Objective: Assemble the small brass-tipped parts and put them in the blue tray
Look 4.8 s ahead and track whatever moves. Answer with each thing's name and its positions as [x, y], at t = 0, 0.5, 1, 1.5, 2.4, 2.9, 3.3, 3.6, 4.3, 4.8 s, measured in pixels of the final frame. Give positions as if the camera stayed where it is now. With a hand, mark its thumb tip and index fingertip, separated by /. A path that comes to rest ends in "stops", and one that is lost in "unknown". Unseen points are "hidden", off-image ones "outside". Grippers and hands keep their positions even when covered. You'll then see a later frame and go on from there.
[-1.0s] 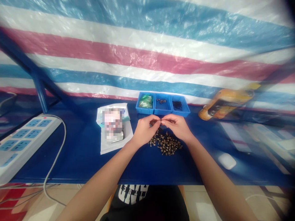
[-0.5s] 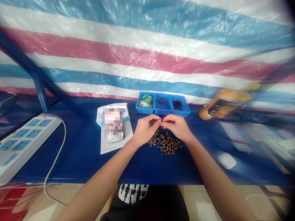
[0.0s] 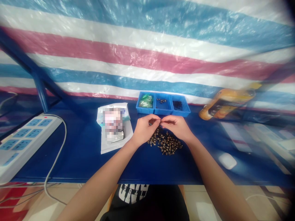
small black brass-tipped part: [161, 121] [161, 121] [160, 120] [160, 120] [156, 115] [157, 115] [160, 119] [161, 119] hidden hidden
left hand: [159, 121]/[161, 121] [160, 121]/[161, 122] [159, 121]/[161, 121] [159, 120]/[160, 120] [155, 117]/[157, 114] [155, 117]/[157, 116] [158, 119]/[159, 118] [159, 120]/[159, 119] [159, 120]/[160, 119] [156, 119]/[157, 118]
right hand: [161, 124]/[160, 122] [162, 124]/[160, 122] [162, 123]/[159, 121] [163, 122]/[160, 120] [165, 117]/[164, 122] [180, 107]/[180, 109] [162, 120]/[160, 120] [164, 119]/[162, 120] [177, 109]/[177, 110] [166, 121]/[163, 118]

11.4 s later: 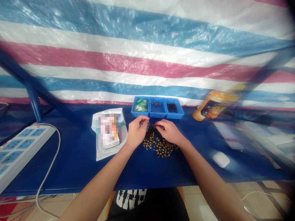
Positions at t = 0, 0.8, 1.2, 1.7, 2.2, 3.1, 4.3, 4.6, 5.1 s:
small black brass-tipped part: hidden hidden [154, 126] [157, 124] [157, 123] [160, 121] hidden hidden hidden
left hand: [147, 120]/[150, 119] [146, 123]/[152, 122] [148, 124]/[155, 123] [156, 126]/[158, 125] [156, 126]/[158, 126] [153, 124]/[156, 123] stops
right hand: [157, 127]/[154, 128] [152, 139]/[150, 138] [155, 127]/[155, 129] [157, 122]/[157, 124] [157, 122]/[157, 128] [161, 117]/[162, 127] [155, 131]/[155, 129] [153, 138]/[152, 136] [156, 135]/[154, 137]

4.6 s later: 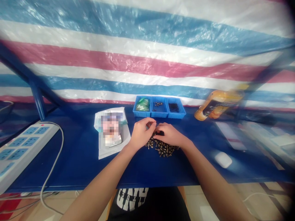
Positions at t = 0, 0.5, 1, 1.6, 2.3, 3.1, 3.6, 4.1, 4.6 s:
small black brass-tipped part: hidden hidden [156, 125] [157, 123] [157, 123] [161, 113] hidden hidden hidden
left hand: [155, 124]/[157, 124] [155, 125]/[157, 125] [155, 123]/[156, 123] [157, 126]/[158, 124] [157, 125]/[158, 124] [149, 117]/[150, 121] [150, 119]/[151, 122] [153, 122]/[155, 124] [158, 125]/[158, 124]
right hand: [154, 137]/[153, 135] [157, 135]/[156, 136] [159, 127]/[153, 128] [158, 124]/[157, 123] [159, 123]/[157, 123] [162, 117]/[162, 117] [161, 128]/[160, 128] [163, 122]/[160, 121] [160, 120]/[161, 126]

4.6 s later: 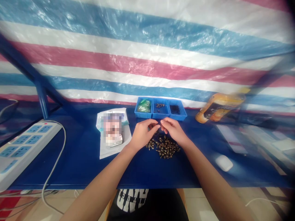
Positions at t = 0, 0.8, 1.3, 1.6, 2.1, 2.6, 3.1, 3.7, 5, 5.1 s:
small black brass-tipped part: hidden hidden hidden [157, 129] [158, 123] [160, 124] [160, 124] [169, 114] hidden hidden
left hand: [159, 126]/[159, 125] [155, 125]/[157, 126] [151, 125]/[155, 124] [151, 125]/[154, 124] [156, 126]/[159, 125] [158, 127]/[160, 127] [159, 127]/[160, 127] [157, 125]/[159, 125] [154, 124]/[156, 125] [154, 124]/[157, 125]
right hand: [161, 121]/[163, 127] [176, 112]/[175, 112] [160, 131]/[155, 131] [160, 130]/[157, 131] [161, 124]/[159, 121] [160, 122]/[162, 127] [161, 121]/[164, 130] [169, 116]/[169, 114] [159, 129]/[158, 131] [159, 129]/[157, 130]

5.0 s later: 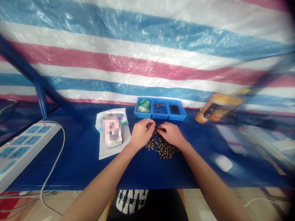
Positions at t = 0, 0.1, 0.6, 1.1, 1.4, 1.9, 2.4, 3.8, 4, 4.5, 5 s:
left hand: [154, 124]/[156, 125] [154, 124]/[156, 125] [154, 125]/[156, 125] [154, 125]/[157, 125] [156, 125]/[158, 125] [157, 125]/[158, 125] [157, 124]/[157, 124] [157, 126]/[157, 125] [157, 126]/[157, 125] [156, 124]/[156, 122] [149, 120]/[149, 119]
right hand: [158, 129]/[157, 131] [158, 129]/[157, 131] [160, 131]/[159, 132] [160, 128]/[157, 128] [160, 125]/[156, 124] [159, 125]/[157, 121] [160, 122]/[161, 129] [160, 122]/[160, 128] [159, 124]/[158, 125] [173, 112]/[174, 113] [160, 128]/[155, 127]

